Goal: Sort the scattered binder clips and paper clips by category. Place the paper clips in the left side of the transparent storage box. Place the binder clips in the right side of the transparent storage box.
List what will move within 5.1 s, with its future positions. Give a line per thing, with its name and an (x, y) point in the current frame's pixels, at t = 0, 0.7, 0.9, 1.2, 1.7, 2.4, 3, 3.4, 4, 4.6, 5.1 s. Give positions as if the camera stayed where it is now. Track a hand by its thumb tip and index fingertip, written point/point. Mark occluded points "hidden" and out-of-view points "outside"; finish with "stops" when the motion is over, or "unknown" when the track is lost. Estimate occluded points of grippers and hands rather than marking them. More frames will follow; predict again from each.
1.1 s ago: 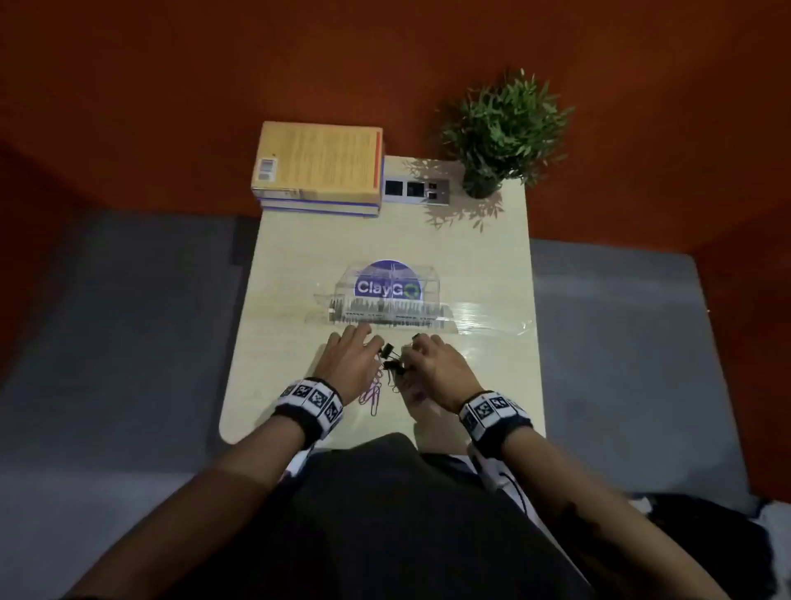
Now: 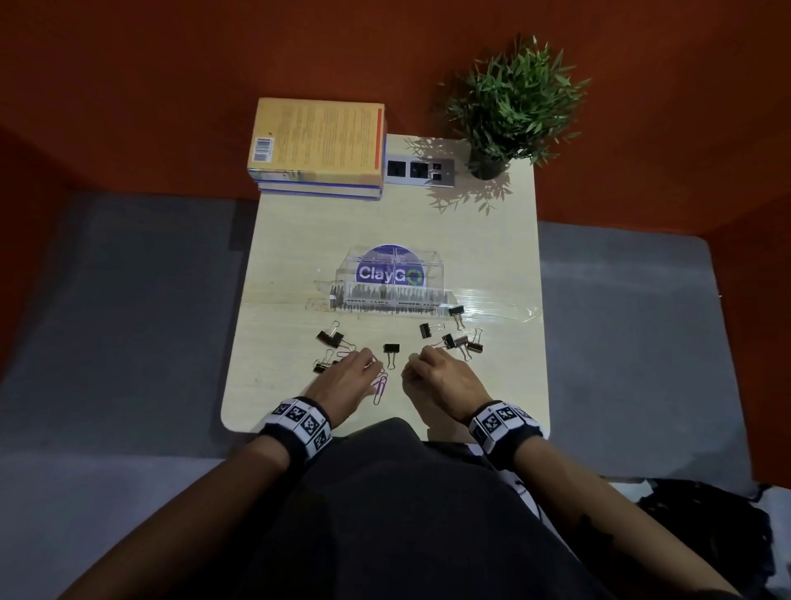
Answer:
purple paper clip: hidden (426, 332) (416, 283) hidden hidden hidden hidden hidden hidden hidden hidden
black binder clip: (331, 339) (331, 339) (331, 339) (331, 339) (331, 339) (331, 339) (331, 339) (331, 339) hidden hidden (385, 321)
left hand: (367, 398)/(374, 371) (369, 345)/(375, 339) (372, 286)/(379, 281) (354, 279)/(365, 274) (345, 372)/(350, 355) (355, 365)/(352, 358) (365, 273)/(368, 274) (321, 303)/(327, 298) (363, 354)/(368, 326) (374, 355)/(385, 342) (391, 332)/(392, 321)
right hand: (429, 385)/(417, 367) (428, 342)/(428, 343) (416, 295)/(415, 296) (382, 272)/(384, 273) (401, 361)/(395, 354) (379, 383)/(389, 384) (415, 358)/(418, 359) (387, 269)/(386, 277) (440, 333)/(449, 312) (447, 333)/(446, 330) (450, 347)/(448, 329)

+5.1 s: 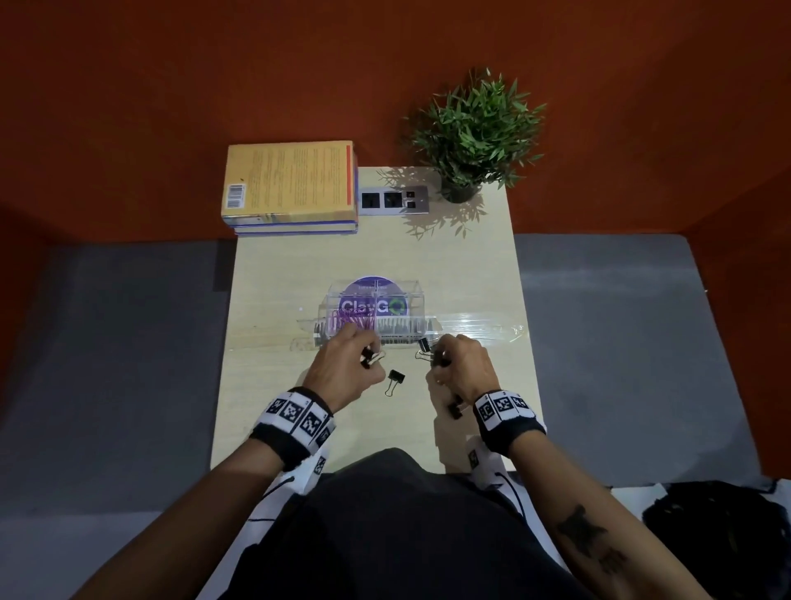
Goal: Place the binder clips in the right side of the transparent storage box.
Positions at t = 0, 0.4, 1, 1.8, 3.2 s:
black binder clip: (424, 345) (424, 345) (424, 345) (424, 345) (427, 367)
black binder clip: (439, 356) (460, 349) hidden hidden hidden
black binder clip: (441, 388) (441, 388) (441, 388) (458, 365) hidden
black binder clip: (368, 358) (405, 312) hidden hidden hidden
left hand: (375, 369)/(375, 358) (406, 314)/(408, 308) (332, 426)/(321, 403) (380, 385)/(387, 368) (366, 409)/(380, 383)
right hand: (439, 375)/(434, 356) (456, 364)/(457, 351) (446, 352)/(461, 344) (450, 380)/(453, 369) (429, 381)/(428, 368)

